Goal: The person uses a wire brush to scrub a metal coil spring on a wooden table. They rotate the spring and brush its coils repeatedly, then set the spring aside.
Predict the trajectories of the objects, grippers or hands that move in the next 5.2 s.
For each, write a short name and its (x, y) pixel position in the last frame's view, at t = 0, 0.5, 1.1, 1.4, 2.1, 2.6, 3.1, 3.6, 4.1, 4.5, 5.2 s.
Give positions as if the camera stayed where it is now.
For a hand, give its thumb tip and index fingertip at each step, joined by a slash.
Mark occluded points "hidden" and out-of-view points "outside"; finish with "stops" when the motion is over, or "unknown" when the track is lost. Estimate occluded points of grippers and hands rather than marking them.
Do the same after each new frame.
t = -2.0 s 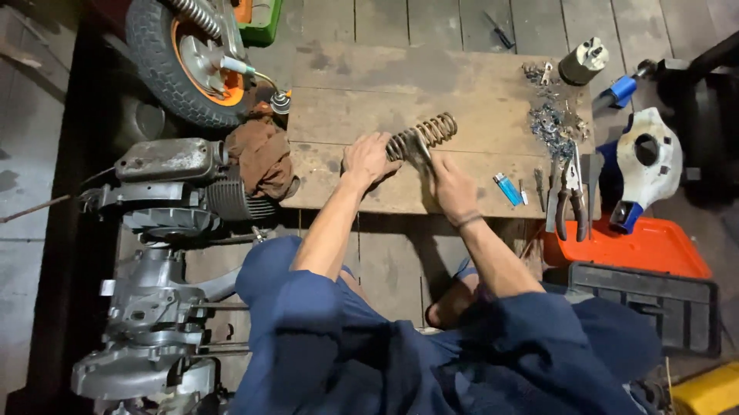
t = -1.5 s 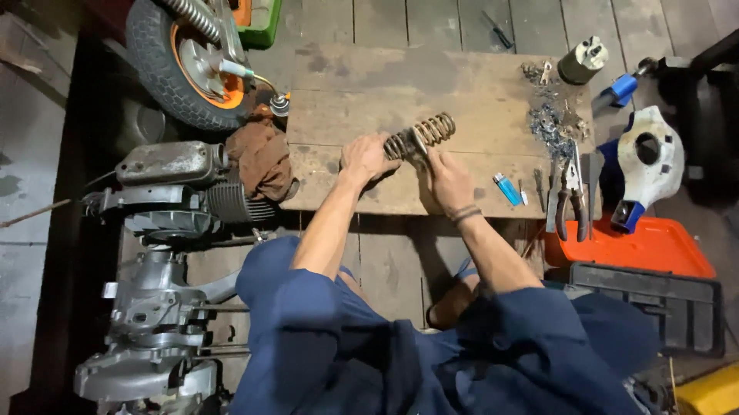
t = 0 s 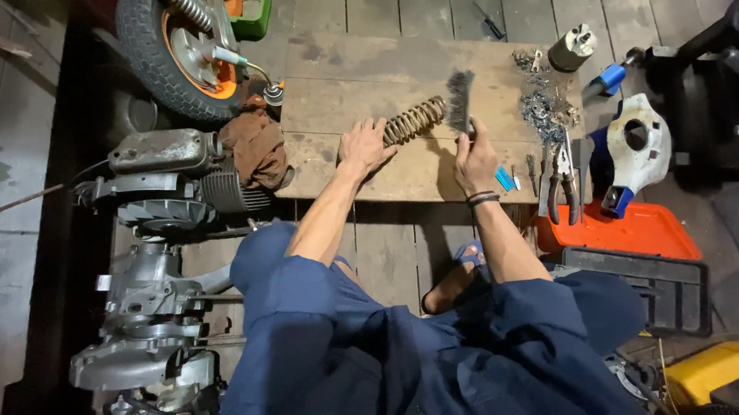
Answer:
rusty metal coil spring: (395, 130) (397, 135) (396, 133) (396, 133) (394, 131) (392, 132) (392, 131) (390, 131) (390, 130) (387, 129) (383, 120)
wire brush with red handle: (466, 122) (420, 113) (420, 138) (424, 116) (405, 106) (412, 110) (418, 120) (432, 143) (429, 159) (545, 40) (510, 60)
left hand: (397, 147)/(381, 128) (399, 153)/(381, 133) (400, 152)/(382, 130) (401, 151)/(382, 130) (398, 149)/(378, 131) (398, 151)/(376, 132) (395, 150)/(373, 132) (391, 151)/(374, 134) (397, 150)/(375, 131) (394, 149)/(370, 125) (375, 153)/(365, 109)
right hand: (463, 133)/(470, 118) (419, 125)/(421, 101) (429, 160)/(417, 126) (429, 149)/(419, 105) (414, 129)/(400, 97) (418, 136)/(406, 102) (427, 147)/(415, 111) (436, 170)/(427, 136) (435, 176)/(421, 150) (536, 58)/(546, 17) (511, 69)/(508, 59)

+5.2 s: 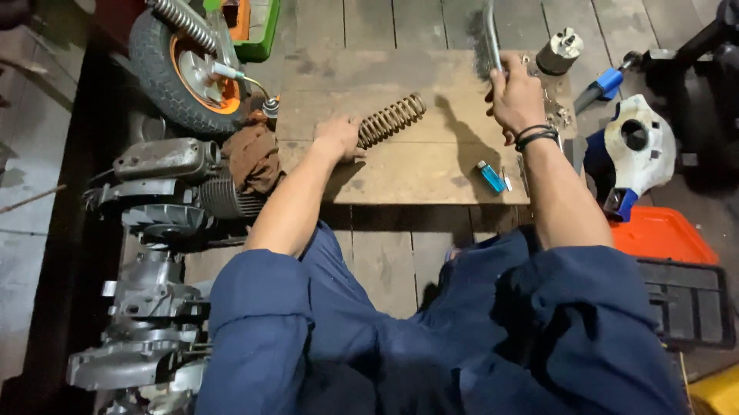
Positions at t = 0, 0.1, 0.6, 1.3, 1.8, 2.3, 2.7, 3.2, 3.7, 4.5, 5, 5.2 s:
rusty metal coil spring: (378, 127) (378, 124) (375, 127) (372, 125) (373, 125) (372, 125) (375, 124) (381, 123) (383, 122) (399, 82) (397, 76) (403, 79)
wire brush with red handle: (495, 62) (492, 74) (504, 103) (492, 94) (495, 91) (494, 82) (491, 93) (487, 94) (468, 92) (512, 43) (438, 93) (403, 100)
left hand: (370, 158)/(361, 117) (370, 152)/(357, 122) (368, 147)/(357, 124) (348, 146)/(338, 122) (344, 146)/(327, 145) (346, 148)/(329, 149) (352, 149)/(338, 134) (355, 149)/(366, 113) (366, 127)/(362, 118) (413, 110)/(393, 91) (409, 114)/(384, 100) (410, 117)/(383, 111)
right hand: (496, 70)/(493, 62) (495, 83)/(496, 77) (507, 107)/(511, 104) (491, 99)/(500, 96) (489, 97)/(508, 91) (491, 86)/(505, 81) (485, 102)/(497, 96) (483, 100)/(499, 101) (469, 99)/(476, 102) (513, 52)/(514, 67) (442, 91)/(461, 94) (413, 101)/(437, 104)

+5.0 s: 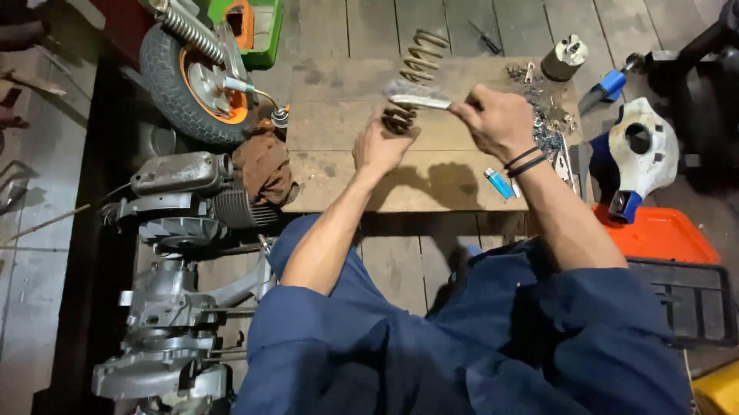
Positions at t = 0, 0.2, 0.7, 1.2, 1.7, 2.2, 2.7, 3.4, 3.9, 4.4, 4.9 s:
rusty metal coil spring: (409, 92) (414, 94) (406, 90) (406, 92) (397, 89) (398, 90) (403, 94) (414, 102) stops
wire brush with red handle: (448, 106) (414, 114) (435, 109) (438, 114) (466, 106) (477, 105) (474, 108) (423, 121) (424, 119) (432, 115) (431, 118)
left hand: (421, 130)/(395, 114) (421, 131)/(394, 124) (416, 131)/(387, 117) (416, 130)/(388, 121) (409, 130)/(380, 119) (410, 133)/(385, 122) (414, 136)/(388, 118) (410, 155)/(417, 145) (421, 150)/(414, 149) (421, 139)/(407, 130) (419, 142)/(405, 137)
right hand: (452, 105)/(471, 107) (424, 115)/(447, 117) (432, 114)/(453, 110) (436, 116)/(459, 115) (464, 109)/(485, 109) (476, 107)/(497, 108) (475, 110)/(496, 111) (426, 125)/(447, 121) (427, 122)/(449, 123) (435, 116)/(453, 121) (428, 119)/(454, 120)

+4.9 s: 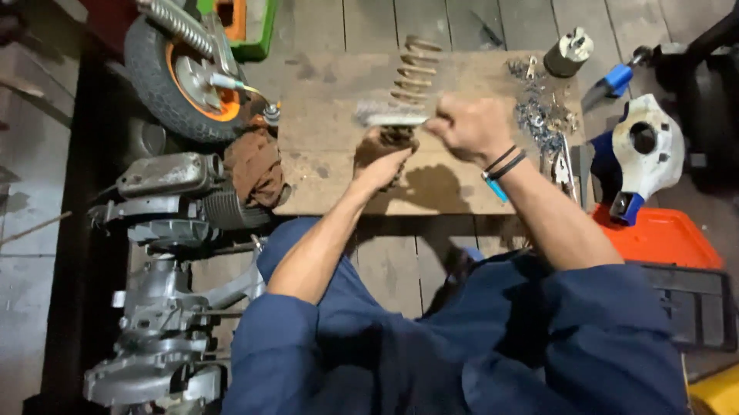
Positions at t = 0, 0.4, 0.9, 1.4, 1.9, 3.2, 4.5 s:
rusty metal coil spring: (406, 107) (389, 106) (393, 113) (387, 111) (395, 111) stops
wire brush with red handle: (426, 120) (458, 110) (459, 108) (462, 110) (477, 112) (453, 121) (505, 81)
left hand: (413, 146)/(399, 141) (405, 141)/(392, 137) (408, 144)/(394, 136) (406, 147)/(389, 134) (412, 145)/(394, 131) (412, 144)/(401, 136) (412, 148)/(401, 126)
right hand: (422, 122)/(450, 122) (453, 111)/(475, 112) (455, 112)/(474, 111) (461, 114)/(479, 114) (478, 117)/(498, 116) (450, 127)/(471, 122) (517, 86)/(522, 107)

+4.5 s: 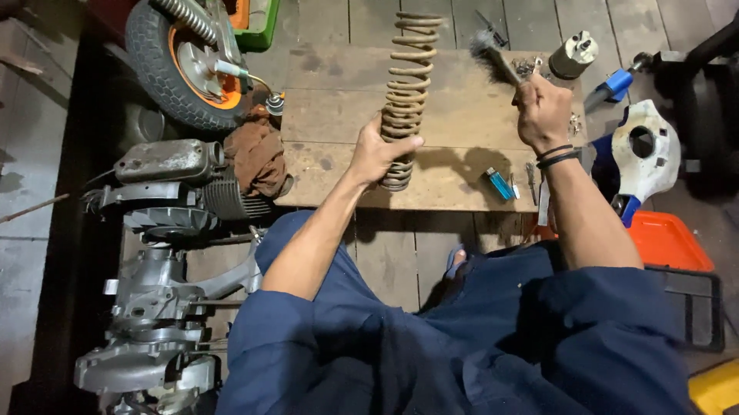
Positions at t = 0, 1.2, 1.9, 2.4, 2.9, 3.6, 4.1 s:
rusty metal coil spring: (405, 101) (394, 84) (390, 89) (395, 105) (400, 107) (399, 107) (384, 102)
wire brush with red handle: (514, 77) (474, 83) (461, 105) (474, 109) (463, 108) (453, 114) (522, 76)
left hand: (421, 141)/(410, 118) (404, 130)/(371, 89) (407, 137)/(379, 113) (409, 147)/(390, 121) (415, 147)/(398, 124) (412, 147)/(400, 122) (402, 135)/(390, 113)
right hand: (526, 83)/(529, 104) (488, 85)/(483, 102) (465, 108)/(479, 109) (473, 114)/(485, 111) (460, 111)/(480, 111) (451, 117)/(471, 117) (559, 45)/(506, 89)

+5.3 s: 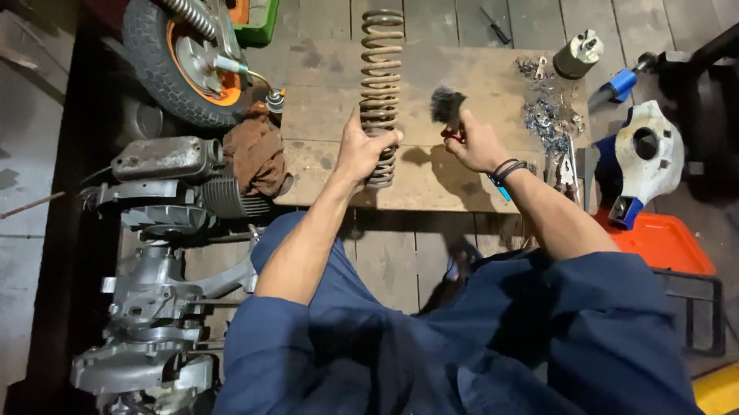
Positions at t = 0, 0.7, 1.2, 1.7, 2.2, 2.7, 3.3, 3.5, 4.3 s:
rusty metal coil spring: (380, 99) (388, 102) (388, 103) (388, 104) (399, 107) (403, 108) (399, 104) (385, 105) (408, 108)
wire brush with red handle: (451, 120) (484, 91) (453, 92) (434, 107) (420, 120) (432, 123) (420, 125) (466, 110) (495, 83)
left hand: (401, 137)/(385, 115) (402, 139)/(385, 110) (403, 138)/(385, 112) (406, 140)/(387, 110) (418, 153)/(411, 157) (421, 143)/(409, 138) (411, 144)/(403, 147) (401, 144)/(384, 118) (417, 142)/(409, 109)
right hand: (447, 141)/(457, 128) (483, 95)/(494, 94) (456, 100)/(475, 69) (443, 111)/(459, 110) (424, 124)/(445, 118) (432, 129)/(452, 121) (423, 128)/(440, 121) (467, 113)/(484, 112) (505, 82)/(506, 102)

